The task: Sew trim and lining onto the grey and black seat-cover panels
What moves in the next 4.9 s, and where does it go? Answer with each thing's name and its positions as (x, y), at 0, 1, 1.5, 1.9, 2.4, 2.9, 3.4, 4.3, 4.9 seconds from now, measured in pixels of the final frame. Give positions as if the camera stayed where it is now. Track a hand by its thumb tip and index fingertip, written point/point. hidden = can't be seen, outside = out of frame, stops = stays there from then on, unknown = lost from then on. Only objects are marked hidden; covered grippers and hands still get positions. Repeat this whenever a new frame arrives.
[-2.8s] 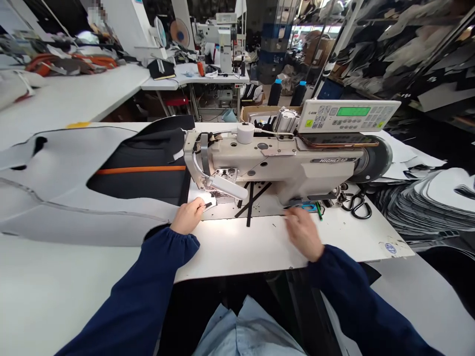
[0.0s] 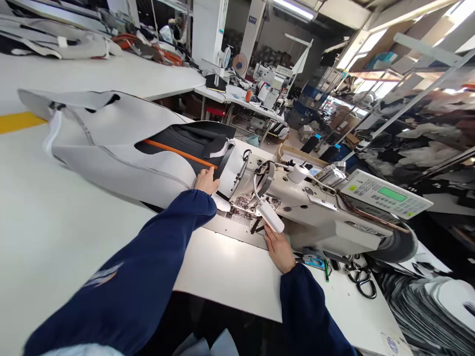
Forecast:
grey and black seat cover with orange stripe: (148, 148) (72, 189) (40, 242) (69, 232) (90, 232) (106, 225) (135, 230) (149, 226) (148, 227)
left hand: (216, 181)/(212, 171) (42, 348)/(46, 348) (123, 235)/(140, 229) unknown
right hand: (266, 238)/(264, 227) (236, 262)/(226, 247) (157, 269)/(156, 248) (183, 243)/(169, 228) (192, 248)/(186, 232) (191, 248)/(191, 237) (215, 242)/(213, 231) (203, 233)/(198, 227) (215, 219)/(214, 215)

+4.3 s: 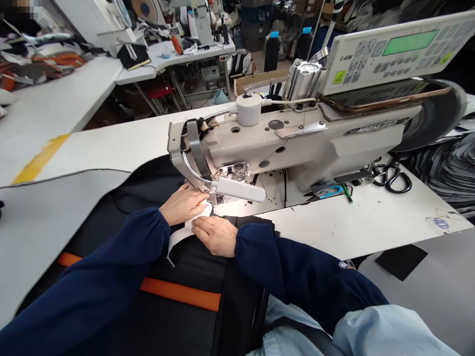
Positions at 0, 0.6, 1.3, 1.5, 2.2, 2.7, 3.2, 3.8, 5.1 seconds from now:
grey and black seat cover with orange stripe: (130, 272) (129, 275) (132, 275) (132, 276) (136, 275) (134, 277) (134, 278) (134, 264) (131, 262)
left hand: (206, 202)/(207, 204) (190, 208)/(193, 211) (198, 207)/(197, 211) (197, 207)/(195, 209) (216, 202)/(216, 204) (216, 204)/(217, 205) (216, 204)/(215, 203) (208, 194)/(208, 195) (216, 192)/(216, 188)
right hand: (200, 235)/(194, 231) (204, 215)/(201, 211) (202, 212)/(204, 215) (206, 207)/(204, 213) (225, 222)/(219, 206) (223, 224)/(218, 211) (225, 223)/(221, 212) (223, 210)/(220, 200) (228, 207)/(227, 203)

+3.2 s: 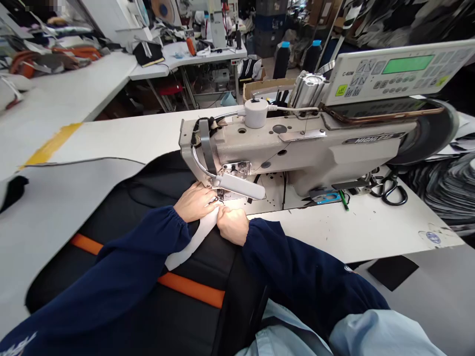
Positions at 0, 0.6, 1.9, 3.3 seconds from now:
grey and black seat cover with orange stripe: (134, 262) (135, 250) (132, 247) (136, 214)
left hand: (217, 200)/(216, 200) (210, 190)/(210, 191) (218, 189)/(218, 186) (216, 199)/(217, 201)
right hand: (224, 219)/(221, 209) (223, 206)/(220, 198) (228, 204)/(227, 200) (231, 207)/(227, 201)

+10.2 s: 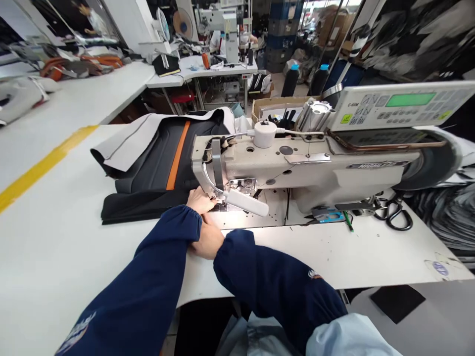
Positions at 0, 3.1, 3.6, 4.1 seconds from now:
grey and black seat cover with orange stripe: (165, 160) hidden hidden (73, 305)
curved grey-backed black trim piece: hidden outside (301, 208) outside
right hand: (184, 238)/(180, 233) outside unknown

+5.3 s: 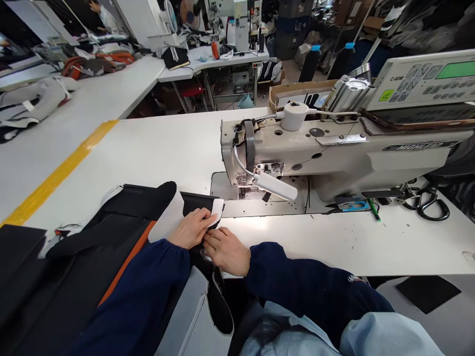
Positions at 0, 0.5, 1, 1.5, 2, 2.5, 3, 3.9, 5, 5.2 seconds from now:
grey and black seat cover with orange stripe: (111, 272) (116, 272) (135, 267) (149, 261) (154, 252) (155, 255) (162, 253) (167, 255) stops
curved grey-backed black trim piece: (172, 216) (173, 216) (192, 205) (201, 206) (201, 203) (205, 196) (211, 193) (212, 187) (205, 185) (209, 183)
left hand: (204, 223)/(217, 217) (203, 224)/(219, 214) (223, 205)/(234, 193) (233, 213)/(242, 200) (232, 213)/(240, 207) (236, 203)/(239, 206) (231, 207)/(234, 209) (227, 205)/(236, 201) (224, 205)/(237, 198) (229, 207)/(237, 200)
right hand: (205, 251)/(205, 244) (201, 243)/(203, 244) (230, 226)/(227, 225) (237, 234)/(237, 234) (234, 231)/(236, 236) (237, 219)/(238, 221) (236, 231)/(236, 233) (262, 238)/(241, 234) (239, 212)/(233, 209) (241, 221)/(235, 213)

